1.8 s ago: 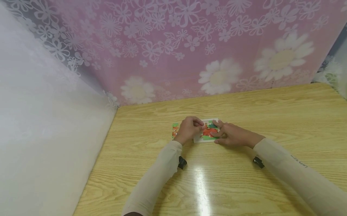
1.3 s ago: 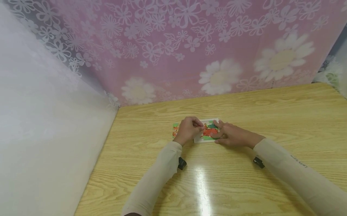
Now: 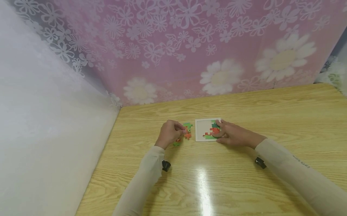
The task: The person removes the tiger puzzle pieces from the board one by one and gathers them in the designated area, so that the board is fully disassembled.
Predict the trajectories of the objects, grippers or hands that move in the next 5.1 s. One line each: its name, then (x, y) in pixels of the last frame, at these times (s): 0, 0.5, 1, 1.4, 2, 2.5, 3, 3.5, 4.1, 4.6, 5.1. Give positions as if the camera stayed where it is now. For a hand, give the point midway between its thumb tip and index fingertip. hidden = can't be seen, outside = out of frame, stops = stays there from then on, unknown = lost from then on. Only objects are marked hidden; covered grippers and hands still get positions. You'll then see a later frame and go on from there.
white square puzzle board: (209, 130) (209, 130) (209, 130) (209, 130) (209, 130) (209, 130) (211, 129) (216, 129) (223, 128) stops
orange and green edge puzzle piece: (209, 136) (209, 136) (209, 136) (209, 136) (209, 136) (211, 136) (204, 133) (194, 137) (190, 141) stops
green and teal corner puzzle piece: (215, 124) (215, 124) (215, 124) (215, 124) (215, 124) (215, 124) (217, 123) (223, 123) (230, 123) stops
red and dark green edge puzzle piece: (215, 130) (215, 130) (215, 130) (215, 130) (215, 130) (215, 130) (217, 129) (223, 128) (230, 128) stops
red and light green corner puzzle piece: hidden hidden hidden hidden (217, 135) (217, 135) (219, 135) (225, 134) (232, 134) stops
left hand: (190, 131) (190, 132) (191, 131) (202, 132) (212, 136) (212, 135) (204, 131) (194, 135) (190, 139) (191, 140) (198, 134)
right hand: (219, 138) (218, 138) (218, 138) (218, 137) (220, 135) (221, 135) (222, 134) (227, 134) (233, 134) stops

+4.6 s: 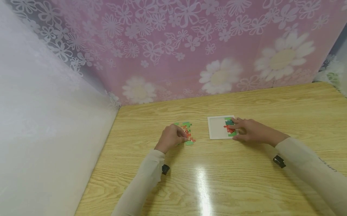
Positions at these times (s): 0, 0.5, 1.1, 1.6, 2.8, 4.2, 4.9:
green and teal corner puzzle piece: (229, 122) (229, 122) (229, 122) (229, 122) (230, 121) (204, 119) (196, 123)
left hand: (191, 139) (197, 134) (223, 126) (230, 122) (231, 122) (205, 120) (197, 125)

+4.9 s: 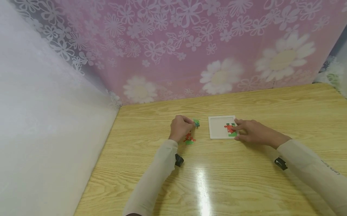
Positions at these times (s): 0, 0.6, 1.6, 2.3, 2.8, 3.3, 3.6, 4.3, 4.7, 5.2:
red and dark green edge puzzle piece: (230, 127) (230, 127) (230, 127) (231, 127) (230, 124) (215, 126) (204, 128) (198, 131) stops
left hand: (197, 125) (199, 124) (230, 127) (231, 127) (230, 124) (215, 126) (206, 129) (199, 132) (199, 131) (217, 128)

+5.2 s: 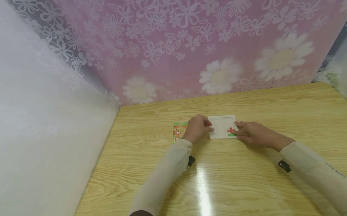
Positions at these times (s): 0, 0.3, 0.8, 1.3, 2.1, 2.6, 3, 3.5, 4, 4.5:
red and light green corner puzzle piece: (231, 132) (231, 132) (231, 132) (233, 132) (232, 132) (233, 132) (232, 131) (222, 130) (207, 132) (201, 138)
left hand: (216, 128) (228, 130) (233, 133) (234, 133) (234, 132) (234, 132) (234, 131) (226, 128) (211, 131) (205, 136)

